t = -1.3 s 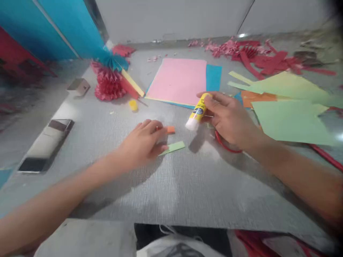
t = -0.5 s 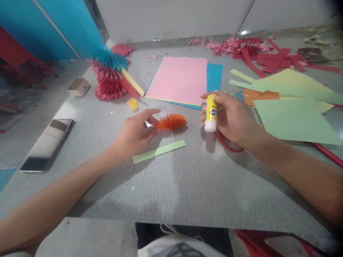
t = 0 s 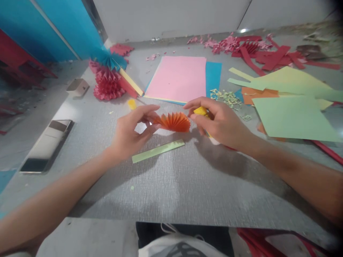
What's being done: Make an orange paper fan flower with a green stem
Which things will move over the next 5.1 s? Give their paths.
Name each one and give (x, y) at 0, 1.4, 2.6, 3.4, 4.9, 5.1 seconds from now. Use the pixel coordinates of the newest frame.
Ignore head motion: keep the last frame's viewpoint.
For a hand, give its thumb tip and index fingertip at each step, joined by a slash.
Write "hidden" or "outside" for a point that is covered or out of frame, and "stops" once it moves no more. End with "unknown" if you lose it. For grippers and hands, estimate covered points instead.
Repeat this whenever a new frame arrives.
yellow glue stick: (203, 116) (215, 119) (216, 116) (228, 107) (195, 134) (186, 136)
orange pleated paper fan: (174, 123) (188, 128) (187, 117) stops
light green paper stem strip: (158, 151) (164, 143) (162, 131) (164, 139) (177, 149) (175, 149)
left hand: (159, 127)/(159, 109) (167, 146)/(171, 124) (158, 135)/(157, 133) (161, 140)/(163, 140) (168, 151)/(171, 161) (168, 152)/(172, 161)
right hand: (189, 116)/(184, 110) (197, 132)/(191, 119) (193, 120)/(191, 112) (215, 87)/(212, 79) (176, 137)/(190, 133) (167, 146)/(180, 138)

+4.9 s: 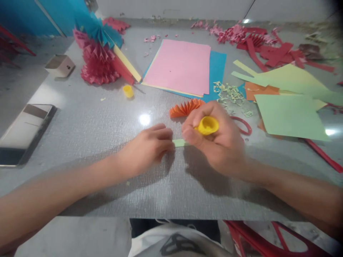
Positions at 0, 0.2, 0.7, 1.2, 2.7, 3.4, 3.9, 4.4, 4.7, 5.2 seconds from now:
yellow glue stick: (208, 126) (194, 129) (204, 130) (214, 125) hidden (220, 94) stops
orange pleated paper fan: (185, 109) (185, 109) (185, 109) (185, 109) (190, 109) (187, 122) (188, 125) (194, 130) (191, 132) (190, 134)
light green paper stem strip: (177, 143) (176, 143) (177, 143) (180, 142) (182, 142) (169, 139) (171, 138) (167, 138) (162, 138) (165, 138)
left hand: (167, 145)/(170, 155) (167, 146)/(171, 155) (167, 146)/(170, 155) (167, 145)/(170, 155) (173, 144)/(177, 143) (167, 139)/(170, 138) (169, 139)/(170, 139) (170, 139)/(169, 139) (171, 140)/(168, 140) (170, 139)/(175, 135)
right hand: (183, 130)/(197, 125) (169, 140)/(183, 131) (180, 136)/(194, 129) (184, 132)/(197, 128) (194, 114)/(195, 84) (191, 131)/(191, 120) (185, 133)/(184, 117) (191, 138)/(179, 127) (188, 140)/(177, 125) (185, 141)/(177, 128)

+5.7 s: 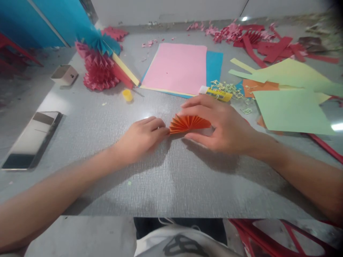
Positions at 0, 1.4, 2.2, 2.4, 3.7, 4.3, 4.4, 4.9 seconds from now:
light green paper stem strip: hidden (166, 128) (169, 130) (169, 130) (165, 138) (171, 128) (172, 129) (171, 131)
left hand: (165, 134)/(168, 135) (167, 129)/(164, 126) (166, 129)/(164, 129) (165, 129)/(164, 129) (176, 131)/(172, 130) (173, 128)/(170, 126) (174, 130)/(172, 126) (174, 133)/(171, 136)
right hand: (187, 137)/(178, 120) (187, 131)/(174, 126) (187, 132)/(177, 129) (187, 132)/(177, 129) (185, 127)/(180, 122) (178, 129)/(177, 115) (177, 129)/(177, 119) (176, 132)/(176, 128)

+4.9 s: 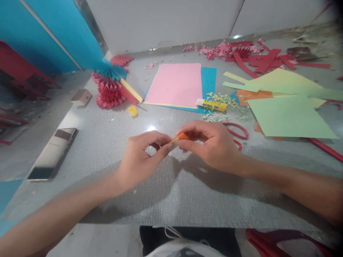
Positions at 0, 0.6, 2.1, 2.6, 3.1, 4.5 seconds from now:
orange pleated paper fan: (182, 137) (183, 143) (196, 121) (197, 120) (189, 130) (188, 137)
light green paper stem strip: (171, 142) (159, 156) (165, 128) (166, 129) (164, 140) hidden
right hand: (175, 143)/(175, 138) (179, 145)/(179, 147) (186, 121)/(191, 131) (187, 121)/(192, 129) (188, 133)/(187, 133) (186, 138)/(186, 140)

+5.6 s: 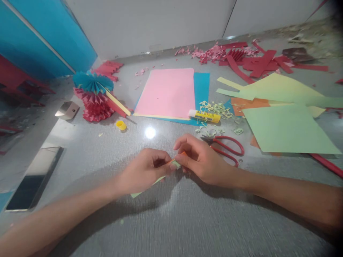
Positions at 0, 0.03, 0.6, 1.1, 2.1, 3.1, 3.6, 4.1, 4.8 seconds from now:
orange pleated paper fan: (180, 156) (180, 156) (179, 148) (175, 146) (159, 172) (172, 174) (172, 177) (167, 167) (167, 168)
light green paper stem strip: (154, 182) (154, 182) (155, 166) (165, 141) (125, 147) (135, 150) (136, 151) (125, 151) (126, 151)
left hand: (179, 166)/(169, 177) (180, 166)/(169, 176) (174, 151)/(172, 165) (157, 149)/(157, 139) (145, 155)/(148, 156) (158, 166)/(158, 155) (161, 167)/(160, 158) (152, 160)/(151, 155) (153, 161)/(153, 154)
right hand: (174, 156)/(175, 151) (175, 155)/(175, 150) (177, 152)/(178, 151) (178, 146)/(174, 141) (170, 178)/(167, 170) (167, 163)/(166, 143) (160, 173)/(160, 148) (168, 162)/(165, 142) (166, 169)/(163, 142)

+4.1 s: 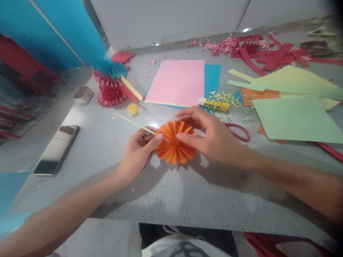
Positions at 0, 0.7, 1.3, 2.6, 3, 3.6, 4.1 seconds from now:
yellow glue stick: (214, 105) (214, 105) (214, 105) (218, 113) (215, 137) (192, 149) (183, 149)
orange pleated paper fan: (176, 142) (176, 144) (179, 148) (190, 151) (166, 148) (164, 147) (170, 140)
light green paper stem strip: (139, 126) (140, 126) (141, 129) (147, 140) (120, 113) (124, 129) (130, 146)
left hand: (163, 135)/(161, 132) (164, 136)/(163, 133) (164, 140)/(161, 132) (173, 152)/(170, 142) (157, 136)/(155, 129) (155, 135)/(156, 133) (163, 142)/(167, 132)
right hand: (178, 136)/(176, 120) (175, 143)/(173, 122) (201, 105)/(200, 99) (217, 97)/(209, 88) (199, 121)/(190, 125) (177, 148)/(174, 144) (171, 141)/(171, 135)

